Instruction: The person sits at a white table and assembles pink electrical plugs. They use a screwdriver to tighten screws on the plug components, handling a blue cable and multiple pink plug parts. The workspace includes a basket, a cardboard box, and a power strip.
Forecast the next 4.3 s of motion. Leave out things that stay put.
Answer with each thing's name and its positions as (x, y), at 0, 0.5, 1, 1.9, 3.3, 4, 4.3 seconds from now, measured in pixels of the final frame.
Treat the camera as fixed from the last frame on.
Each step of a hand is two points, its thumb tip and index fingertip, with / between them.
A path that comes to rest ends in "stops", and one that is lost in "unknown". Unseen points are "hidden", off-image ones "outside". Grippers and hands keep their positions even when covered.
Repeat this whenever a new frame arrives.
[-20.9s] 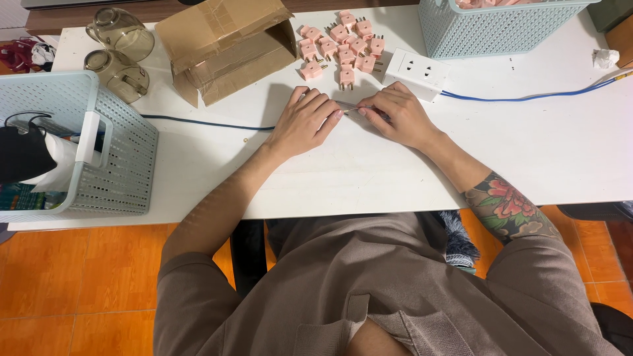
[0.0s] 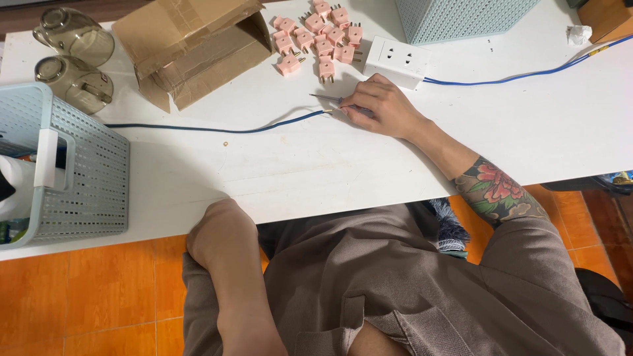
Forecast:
right hand: (342, 109)/(341, 107) (340, 108)/(342, 106) (340, 104)/(342, 102) (346, 91)/(347, 84) (336, 100)/(338, 90) (337, 98)/(339, 95) (336, 97)/(335, 98)

